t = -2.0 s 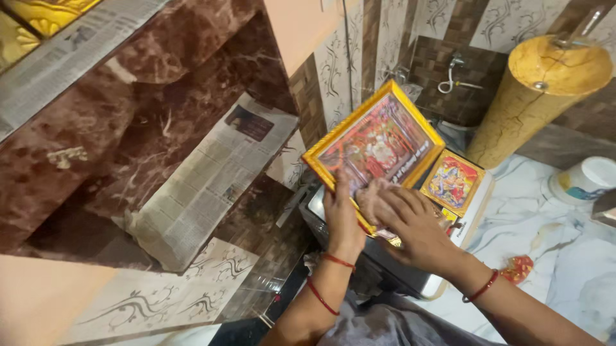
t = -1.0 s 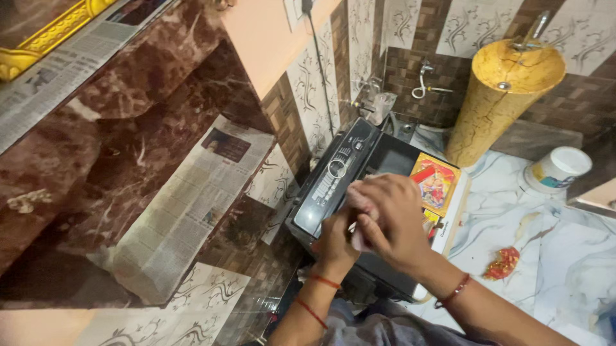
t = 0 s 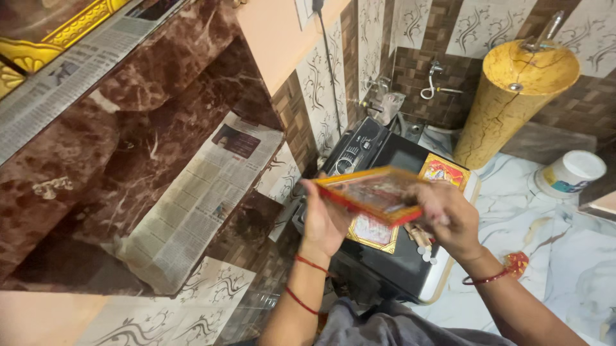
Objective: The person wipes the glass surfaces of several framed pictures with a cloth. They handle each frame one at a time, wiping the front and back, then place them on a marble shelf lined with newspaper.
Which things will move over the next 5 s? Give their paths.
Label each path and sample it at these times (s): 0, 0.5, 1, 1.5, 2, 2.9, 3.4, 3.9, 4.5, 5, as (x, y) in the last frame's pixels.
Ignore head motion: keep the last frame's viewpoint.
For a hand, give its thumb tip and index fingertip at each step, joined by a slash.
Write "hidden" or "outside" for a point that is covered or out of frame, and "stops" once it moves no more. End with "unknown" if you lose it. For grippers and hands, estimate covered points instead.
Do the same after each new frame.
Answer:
gold-framed dark shrine picture with caption: (373, 193) (379, 182) (344, 204) (225, 165) (203, 140) (219, 130) (214, 130) (205, 131) (209, 133) (201, 137)
pink wiping cloth: (433, 207) (356, 241) (386, 168) (331, 216) (258, 193) (252, 200) (253, 191) (257, 197) (249, 186) (337, 184)
left hand: (305, 183)/(337, 172) (315, 194)/(326, 173) (293, 209)/(298, 184) (186, 190)/(186, 186) (162, 157)/(165, 162) (183, 172)/(177, 165) (169, 166)/(165, 160) (176, 172)/(171, 165) (181, 175)/(178, 169) (242, 197)/(232, 186)
right hand: (425, 211)/(429, 194) (366, 251)/(352, 217) (388, 163)/(380, 132) (296, 186)/(287, 179) (237, 163)/(226, 157) (222, 173)/(225, 156) (224, 169)/(221, 162) (228, 169)/(227, 158) (228, 151)/(217, 153) (332, 143)/(319, 151)

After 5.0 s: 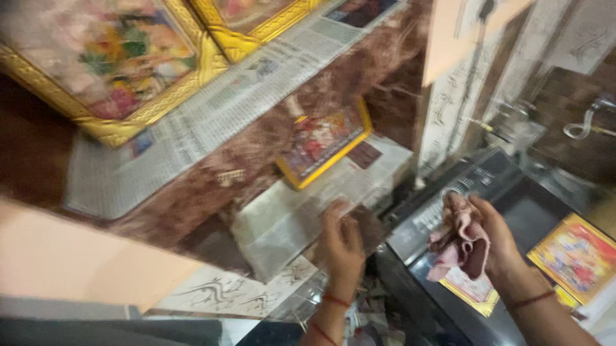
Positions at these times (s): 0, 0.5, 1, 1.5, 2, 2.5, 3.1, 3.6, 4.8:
pink wiping cloth: (460, 240) (525, 309) outside (580, 343) (577, 338) outside (604, 321) (563, 319) (576, 311)
gold-framed colorful Shiva family picture: (576, 258) (576, 258) (576, 258) (576, 258) (589, 265) outside (606, 293) (571, 287) (540, 274)
left hand: (353, 222)/(347, 207) outside/(522, 312) (508, 292)/(508, 285) (540, 257)/(525, 258) (540, 255)/(530, 259) (584, 284)/(582, 273) (546, 304)/(550, 300) (505, 282)/(511, 278) (481, 274)/(490, 268)
right hand: (469, 193)/(447, 196) (530, 285)/(523, 271) outside (586, 317)/(590, 312) (589, 312)/(583, 310) outside (580, 319)/(587, 285) (557, 321)/(561, 278) (542, 312)/(560, 272)

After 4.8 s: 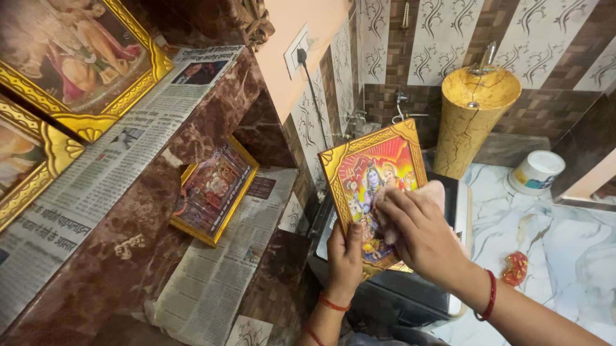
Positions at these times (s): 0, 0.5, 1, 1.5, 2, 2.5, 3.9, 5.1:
pink wiping cloth: (409, 210) (402, 214) (404, 213) (426, 168) (428, 193) (426, 225) (415, 243) (455, 203)
gold-framed colorful Shiva family picture: (378, 197) (379, 199) (382, 197) (398, 213) (381, 204) (378, 203) (386, 187) (391, 168)
left hand: (357, 222)/(364, 216) (357, 229)/(363, 224) (359, 227)/(364, 224) (372, 240)/(375, 229) (360, 234)/(368, 229) (352, 232)/(363, 230) (353, 214)/(366, 215) (369, 213)/(375, 212)
right hand: (399, 224)/(386, 189) (400, 231)/(389, 194) (384, 219)/(380, 180) (400, 155)/(392, 118) (395, 190)/(393, 153) (417, 229)/(411, 198) (410, 270)/(387, 248) (440, 211)/(433, 201)

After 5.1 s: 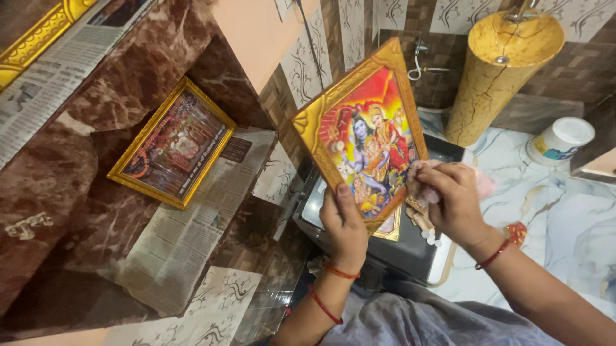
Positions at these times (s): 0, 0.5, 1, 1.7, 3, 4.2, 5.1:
pink wiping cloth: (443, 183) (446, 185) (437, 194) (420, 189) (430, 198) (427, 95) (462, 127)
gold-framed colorful Shiva family picture: (368, 139) (372, 145) (366, 146) (362, 157) (367, 147) (379, 165) (404, 179)
left hand: (341, 188)/(350, 186) (350, 196)/(357, 189) (345, 193)/(354, 189) (341, 194)/(352, 188) (342, 195)/(351, 187) (344, 193)/(355, 183) (371, 201)/(377, 196)
right hand: (425, 190)/(418, 178) (427, 203)/(415, 186) (425, 211)/(416, 194) (423, 201)/(427, 170) (443, 202)/(433, 183) (438, 113)/(428, 89) (466, 118)/(472, 87)

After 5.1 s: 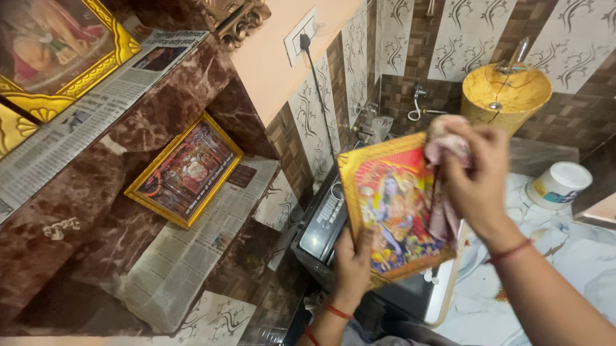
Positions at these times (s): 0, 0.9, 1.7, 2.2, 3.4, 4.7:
pink wiping cloth: (446, 163) (346, 215) (407, 265) (408, 252) (417, 165) (398, 184)
gold-framed colorful Shiva family picture: (398, 209) (388, 217) (379, 203) (372, 203) (401, 235) (381, 226)
left hand: (367, 227)/(372, 224) (365, 234)/(363, 219) (356, 228)/(361, 221) (347, 225)/(350, 211) (377, 256)/(380, 246) (353, 237)/(357, 229)
right hand: (449, 155)/(452, 130) (362, 225)/(340, 197) (397, 298)/(383, 290) (408, 283)/(391, 282) (421, 168)/(404, 149) (407, 198)/(392, 179)

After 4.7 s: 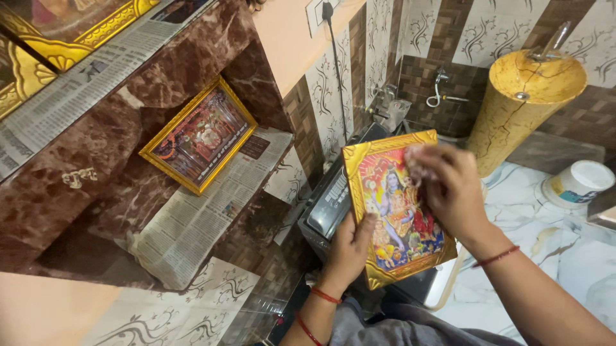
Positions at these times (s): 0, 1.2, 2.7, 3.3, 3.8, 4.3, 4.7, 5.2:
pink wiping cloth: (422, 165) (409, 213) (411, 233) (427, 231) (406, 268) (376, 255) (416, 271) (372, 213)
gold-framed colorful Shiva family picture: (398, 207) (359, 183) (347, 177) (352, 180) (357, 176) (359, 169) (368, 180) (382, 192)
left hand: (369, 214)/(373, 208) (331, 202)/(342, 195) (317, 208)/(326, 198) (323, 207)/(335, 201) (321, 204)/(332, 195) (333, 202)/(340, 193) (334, 204)/(341, 195) (353, 216)/(357, 210)
right hand: (429, 180)/(416, 159) (417, 235)/(402, 205) (410, 239)/(399, 235) (435, 234)/(423, 209) (418, 278)/(397, 257) (372, 272)/(362, 250) (414, 274)/(393, 259) (369, 217)/(357, 195)

